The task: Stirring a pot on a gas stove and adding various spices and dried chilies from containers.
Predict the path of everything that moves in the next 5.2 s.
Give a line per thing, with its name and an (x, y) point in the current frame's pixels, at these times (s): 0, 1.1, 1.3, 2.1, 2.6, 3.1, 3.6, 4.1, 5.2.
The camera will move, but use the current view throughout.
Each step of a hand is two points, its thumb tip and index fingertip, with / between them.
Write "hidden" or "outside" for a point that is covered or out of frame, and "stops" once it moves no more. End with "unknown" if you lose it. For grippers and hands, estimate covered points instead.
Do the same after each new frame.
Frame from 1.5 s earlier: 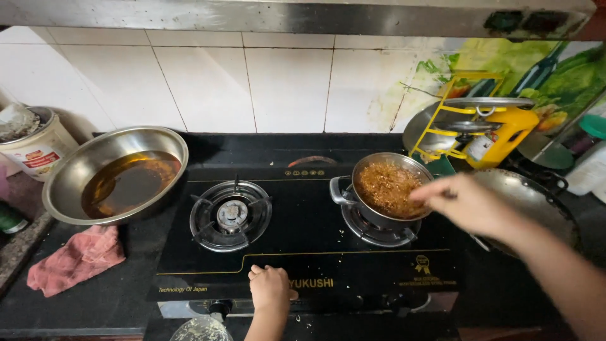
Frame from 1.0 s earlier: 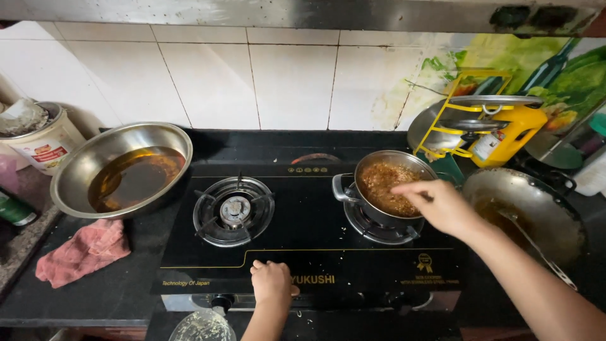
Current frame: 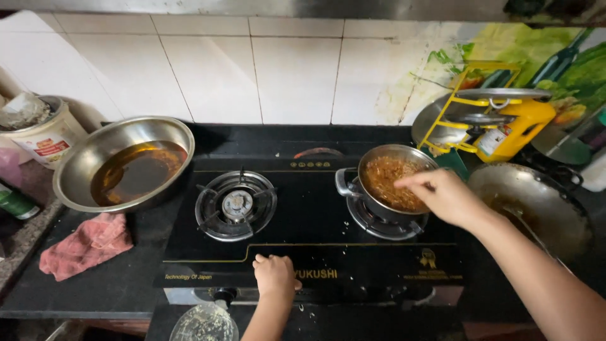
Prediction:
pair of wooden chopsticks: (413, 185) (420, 179) (421, 184) (439, 189) (432, 178) (415, 172) (406, 172) (450, 178) (433, 188)
right hand: (412, 185)/(395, 182) (419, 184)/(401, 181) (419, 186)/(402, 183) (433, 181)/(416, 177) (425, 180)/(411, 175) (413, 172)/(399, 165) (406, 173)/(390, 172) (463, 160)/(451, 160) (434, 184)/(423, 177)

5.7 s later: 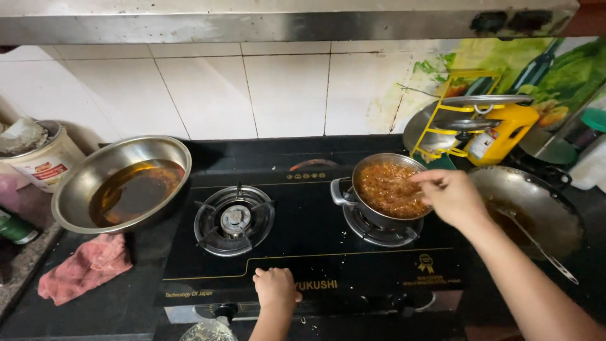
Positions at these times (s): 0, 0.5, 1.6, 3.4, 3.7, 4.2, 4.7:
pair of wooden chopsticks: (421, 187) (416, 176) (412, 178) (459, 203) (471, 207) (476, 198) (438, 206)
right hand: (419, 184)/(407, 177) (418, 179)/(404, 174) (415, 179)/(402, 173) (469, 206)/(461, 193) (482, 210)/(470, 201) (487, 204)/(474, 196) (439, 207)/(425, 205)

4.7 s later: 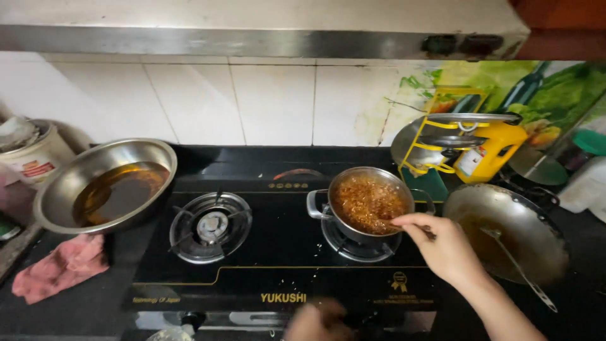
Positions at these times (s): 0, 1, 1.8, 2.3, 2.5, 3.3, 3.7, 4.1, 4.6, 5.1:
pair of wooden chopsticks: (405, 224) (395, 206) (379, 205) (371, 194) (366, 192) (407, 202) (399, 196) (395, 196) (390, 196) (383, 195)
right hand: (407, 225)/(393, 223) (391, 205)/(380, 200) (375, 204)/(363, 200) (366, 194)/(355, 190) (359, 192)/(349, 186) (405, 197)/(396, 192) (401, 196)/(391, 191) (394, 194)/(383, 192) (389, 193)/(378, 191) (380, 192)/(369, 189)

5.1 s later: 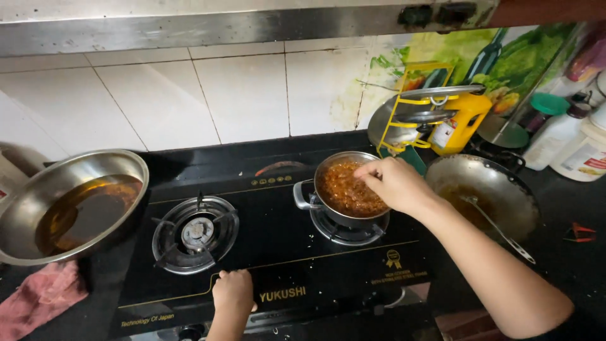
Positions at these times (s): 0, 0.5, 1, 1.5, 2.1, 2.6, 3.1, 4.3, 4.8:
pair of wooden chopsticks: (367, 177) (361, 180) (356, 175) (351, 171) (354, 176) (361, 171) (361, 173) (389, 192) (403, 194)
left hand: (251, 310)/(240, 286) (248, 308)/(245, 286) (241, 291)/(247, 286) (242, 304)/(246, 286) (249, 311)/(245, 287) stops
right hand: (364, 174)/(353, 172) (357, 174)/(347, 175) (354, 174)/(345, 173) (348, 174)/(338, 174) (355, 175)/(345, 175) (355, 175)/(345, 172) (357, 176)/(347, 179) (407, 186)/(404, 178) (436, 194)/(433, 185)

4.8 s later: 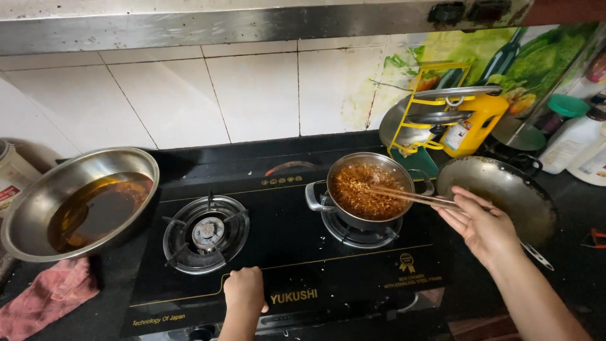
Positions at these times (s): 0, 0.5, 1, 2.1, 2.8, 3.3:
pair of wooden chopsticks: (420, 198) (394, 206) (395, 205) (421, 183) (402, 213) (396, 221)
right hand: (455, 199)/(452, 190) (393, 217)/(382, 206) (395, 211)/(384, 200) (431, 180)/(423, 169) (420, 230)/(414, 212) (408, 266)/(400, 243)

